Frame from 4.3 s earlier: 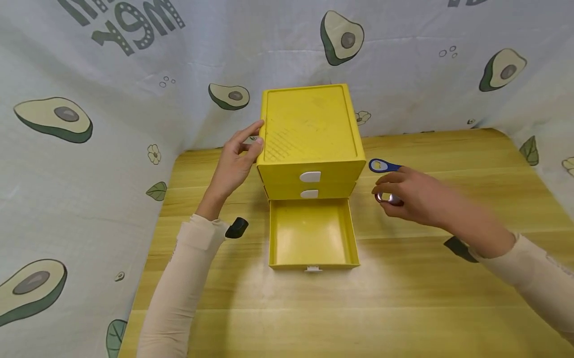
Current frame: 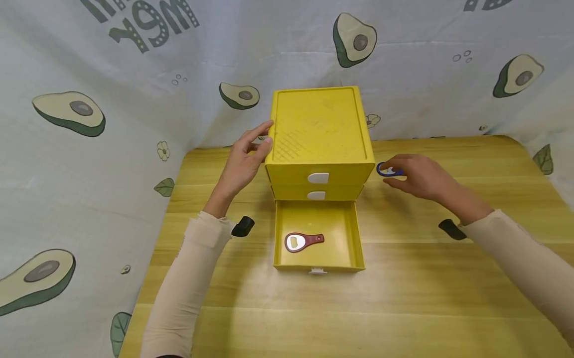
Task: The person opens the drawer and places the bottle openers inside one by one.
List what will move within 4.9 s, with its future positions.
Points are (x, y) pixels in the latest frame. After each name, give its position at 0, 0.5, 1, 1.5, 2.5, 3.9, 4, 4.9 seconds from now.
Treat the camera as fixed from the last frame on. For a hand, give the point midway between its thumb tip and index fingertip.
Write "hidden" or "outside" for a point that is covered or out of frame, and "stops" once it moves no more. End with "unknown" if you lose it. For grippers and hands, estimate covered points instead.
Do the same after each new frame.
blue bottle opener: (393, 170) (393, 169) (392, 171) (391, 174) (397, 184) (369, 215) (365, 220) (326, 229)
right hand: (395, 177) (397, 172) (397, 173) (396, 176) (400, 184) (371, 216) (367, 222) (330, 235)

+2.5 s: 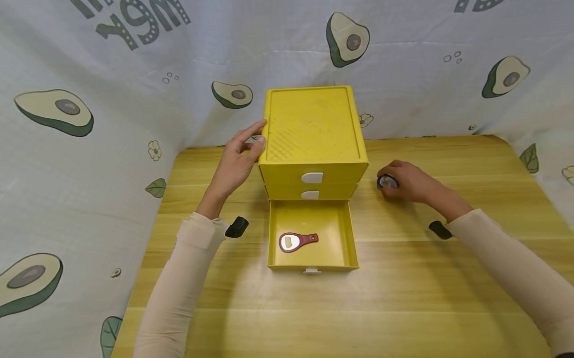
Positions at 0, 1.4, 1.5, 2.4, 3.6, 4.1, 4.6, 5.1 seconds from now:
blue bottle opener: (390, 183) (363, 214) (359, 219) (320, 229) (325, 223) stops
right hand: (393, 183) (364, 215) (361, 221) (325, 234) (341, 241) (337, 288) (328, 286) (331, 280)

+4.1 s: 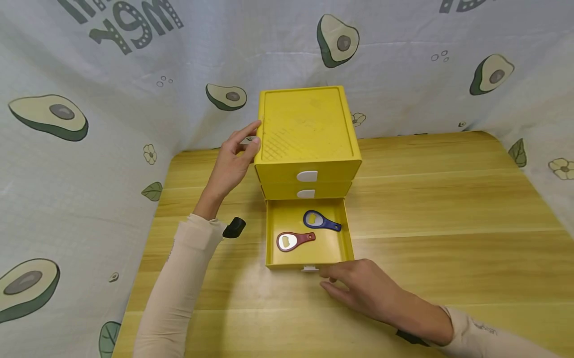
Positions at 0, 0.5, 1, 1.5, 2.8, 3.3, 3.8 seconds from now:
red bottle opener: (295, 240) (295, 240) (295, 240) (294, 227) hidden hidden hidden
yellow drawer with white handle: (309, 235) (309, 235) (309, 234) (308, 225) (306, 207) stops
right hand: (333, 284) (325, 282) (327, 276) (324, 259) (321, 214) stops

